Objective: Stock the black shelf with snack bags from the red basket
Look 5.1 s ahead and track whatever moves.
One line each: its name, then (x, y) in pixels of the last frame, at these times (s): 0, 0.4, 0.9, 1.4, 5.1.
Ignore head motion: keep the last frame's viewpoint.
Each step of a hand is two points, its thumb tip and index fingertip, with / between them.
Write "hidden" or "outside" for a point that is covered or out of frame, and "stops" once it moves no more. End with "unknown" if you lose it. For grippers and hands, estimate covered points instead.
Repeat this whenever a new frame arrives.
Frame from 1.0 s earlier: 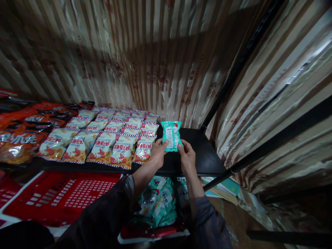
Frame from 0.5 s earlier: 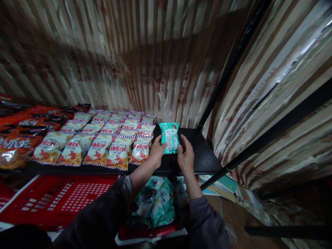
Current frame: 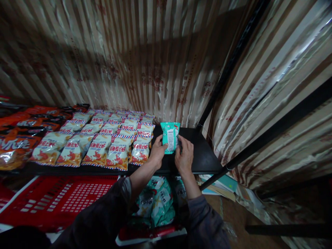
teal snack bag: (170, 138) (172, 133) (173, 138) (172, 138) (162, 124)
left hand: (170, 145)/(166, 135) (169, 138)/(170, 132) (167, 130)/(167, 132) (172, 130)/(168, 132) unknown
right hand: (180, 147)/(177, 136) (170, 145)/(177, 133) (179, 141)/(177, 140) (178, 142)/(177, 142) unknown

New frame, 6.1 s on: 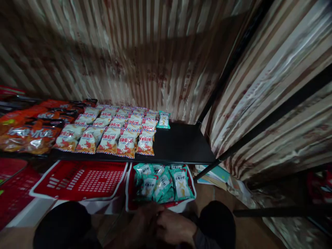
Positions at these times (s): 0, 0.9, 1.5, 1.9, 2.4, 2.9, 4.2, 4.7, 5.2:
teal snack bag: (181, 184) (181, 184) (176, 184) (173, 183) (178, 169) (176, 153) (176, 156) (182, 154) (171, 139)
left hand: (160, 210)/(167, 208) (161, 189)/(165, 176) (156, 180)/(158, 173) (168, 187)/(168, 179) (177, 171)/(172, 161) (178, 150)/(174, 147) (175, 146)/(172, 149) (180, 159)/(177, 156) (171, 145)/(168, 144)
right hand: (152, 226)/(149, 226) (170, 185)/(169, 171) (174, 180)/(174, 172) (172, 190)/(176, 173) (180, 180)/(185, 159) (180, 150)/(178, 148) (182, 146)/(180, 146) (188, 143)/(187, 144) (180, 149)/(177, 147)

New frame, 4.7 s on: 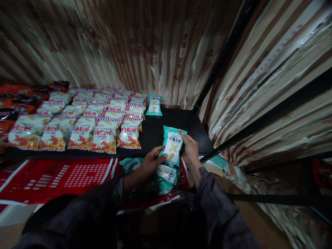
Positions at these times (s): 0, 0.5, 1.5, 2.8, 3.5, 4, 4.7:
teal snack bag: (173, 146) (159, 129) (159, 131) (157, 134) (157, 134) (158, 137) (160, 142)
left hand: (169, 154)/(167, 148) (158, 137)/(156, 135) (156, 137)/(155, 137) (155, 136)/(151, 133) (150, 131)/(147, 131) (141, 125)/(143, 131) (148, 129)/(147, 123)
right hand: (180, 133)/(179, 134) (170, 141)/(168, 138) (167, 147)/(168, 138) (167, 147)/(168, 138) (168, 145)/(169, 142) (170, 143)/(172, 141) (178, 141)/(178, 136)

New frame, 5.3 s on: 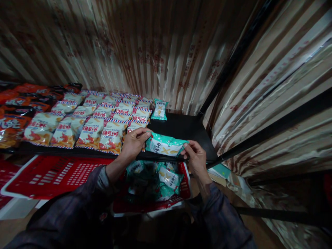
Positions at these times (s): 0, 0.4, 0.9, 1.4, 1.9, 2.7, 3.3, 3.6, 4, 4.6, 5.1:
teal snack bag: (167, 145) (171, 138) (164, 135) (159, 137) (164, 142) (159, 147) (164, 139) (159, 141) (161, 147) (174, 145) (170, 142)
left hand: (153, 133)/(152, 134) (155, 132)/(155, 130) (148, 128)/(145, 125) (144, 126)/(142, 128) (151, 130)/(150, 130) (149, 129)/(149, 132) (156, 134)/(156, 134) (155, 134)/(153, 134) (159, 138)/(157, 138) (169, 154)/(167, 149) (166, 150)/(164, 146)
right hand: (184, 144)/(185, 144) (189, 145)/(187, 145) (172, 159)/(165, 155) (179, 149)/(184, 143) (175, 150)/(178, 151) (173, 153)/(178, 158) (175, 152)/(179, 156) (168, 157)/(170, 160) (176, 150)/(169, 145) (180, 144)/(177, 146) (175, 148)/(174, 142)

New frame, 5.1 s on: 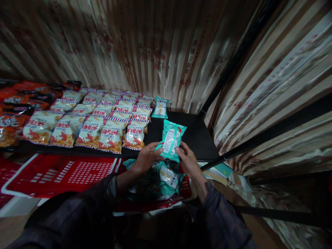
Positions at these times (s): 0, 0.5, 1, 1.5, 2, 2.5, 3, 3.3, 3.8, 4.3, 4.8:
teal snack bag: (171, 141) (173, 142) (170, 140) (168, 139) (171, 136) (172, 138) (174, 137) (169, 138) (169, 137) (166, 116) (161, 112)
left hand: (167, 149)/(165, 145) (168, 149)/(166, 146) (168, 148)/(167, 146) (167, 148)/(161, 140) (168, 149)/(166, 138) (169, 155)/(173, 142) (165, 148)/(163, 138) (167, 148)/(163, 139) (161, 146)/(158, 137) (162, 130)/(156, 119) (162, 123)/(156, 116)
right hand: (176, 147)/(175, 141) (175, 149)/(175, 141) (175, 149)/(174, 140) (176, 147)/(178, 144) (181, 148)/(177, 141) (177, 152)/(177, 139) (181, 143)/(176, 140) (175, 146)/(173, 141) (170, 147)/(172, 140) (165, 123)/(168, 120) (163, 120)/(164, 116)

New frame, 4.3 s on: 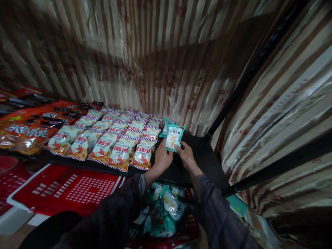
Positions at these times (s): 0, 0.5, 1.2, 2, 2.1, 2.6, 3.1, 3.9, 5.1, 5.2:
teal snack bag: (174, 138) (169, 133) stops
teal snack bag: hidden hidden hidden hidden hidden hidden (160, 211) (167, 208) (182, 173) (180, 172)
left hand: (170, 151)/(165, 139) (170, 144)/(164, 136) (170, 142)/(165, 137) (169, 141)/(165, 137) (169, 142)/(165, 137) (171, 162)/(176, 158) unknown
right hand: (174, 144)/(176, 141) (171, 140)/(172, 136) (169, 141)/(171, 137) (170, 142)/(171, 135) (170, 142)/(172, 135) (173, 161)/(170, 151) (162, 198)/(163, 197) (165, 187)/(164, 187) (185, 150)/(185, 155) (185, 149)/(184, 153)

